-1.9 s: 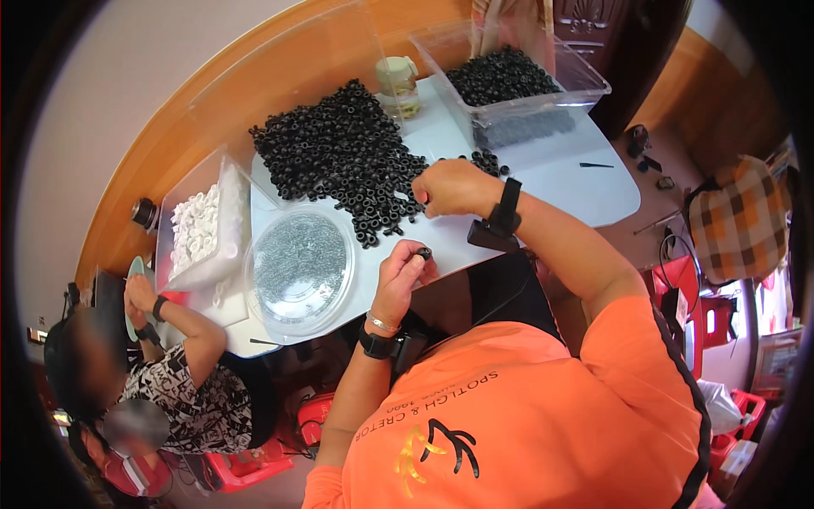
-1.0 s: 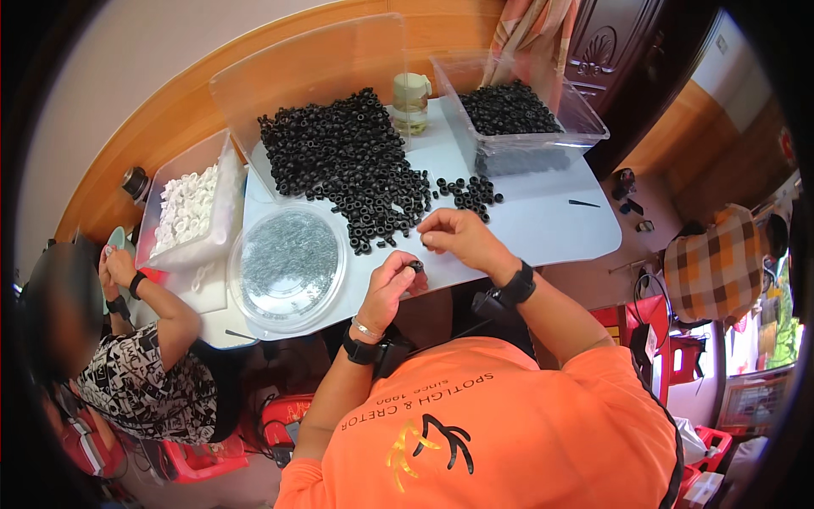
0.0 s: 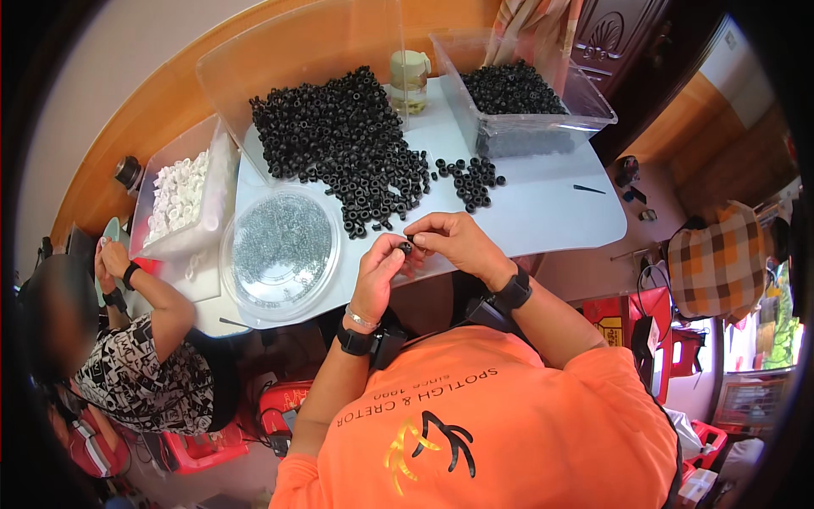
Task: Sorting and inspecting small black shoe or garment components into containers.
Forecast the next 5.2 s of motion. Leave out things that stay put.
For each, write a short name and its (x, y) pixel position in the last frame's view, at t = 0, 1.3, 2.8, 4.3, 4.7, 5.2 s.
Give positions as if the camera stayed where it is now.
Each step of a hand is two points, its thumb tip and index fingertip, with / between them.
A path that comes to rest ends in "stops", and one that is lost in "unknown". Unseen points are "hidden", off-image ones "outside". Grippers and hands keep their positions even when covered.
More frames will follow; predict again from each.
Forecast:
small black plastic ring: (406, 247) (390, 255) (400, 253) (418, 261) stops
left hand: (398, 249)/(410, 248) (379, 258)/(395, 257) (387, 254)/(405, 253) (404, 251)/(424, 247) (405, 254)/(430, 262) (401, 246)/(422, 246)
right hand: (417, 238)/(406, 235) (409, 239)/(400, 233) (405, 264)/(404, 239) (421, 273)/(417, 250) stops

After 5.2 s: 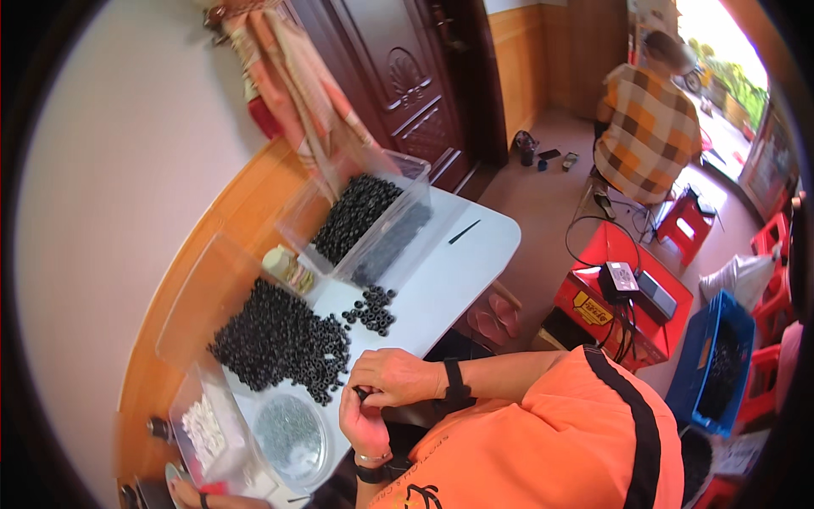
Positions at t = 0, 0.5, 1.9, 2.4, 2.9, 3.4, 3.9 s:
small black plastic ring: (361, 393) (368, 393) (371, 389) (370, 381) (375, 376) (379, 375) (384, 377)
left hand: (348, 392)/(361, 383) (356, 393)/(376, 384) (359, 388)/(370, 380) (358, 384)/(377, 378) (367, 381)/(383, 375) (368, 378)/(387, 373) (371, 378)/(392, 378)
right hand: (370, 398)/(355, 388) (379, 399)/(370, 387) (378, 394)/(371, 383) (376, 385)/(369, 374) (380, 379)/(368, 367) (387, 376)/(372, 366) (388, 379)/(383, 372)

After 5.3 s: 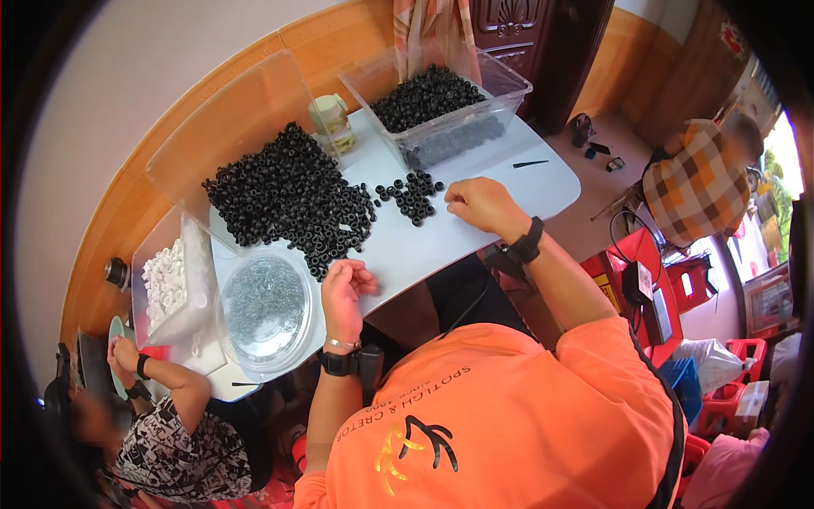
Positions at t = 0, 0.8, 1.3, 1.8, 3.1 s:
small cluster of black rings: (413, 196) (392, 203) (366, 201) (359, 200) (359, 200)
left hand: (343, 266)/(359, 265) (353, 271)/(366, 269) (358, 272)/(371, 271) (362, 274)/(375, 271) (362, 275)/(368, 267)
right hand: (453, 206)/(452, 200) (429, 206)/(426, 193) (379, 232)/(373, 211) (431, 198)/(431, 185) (408, 271)/(403, 260)

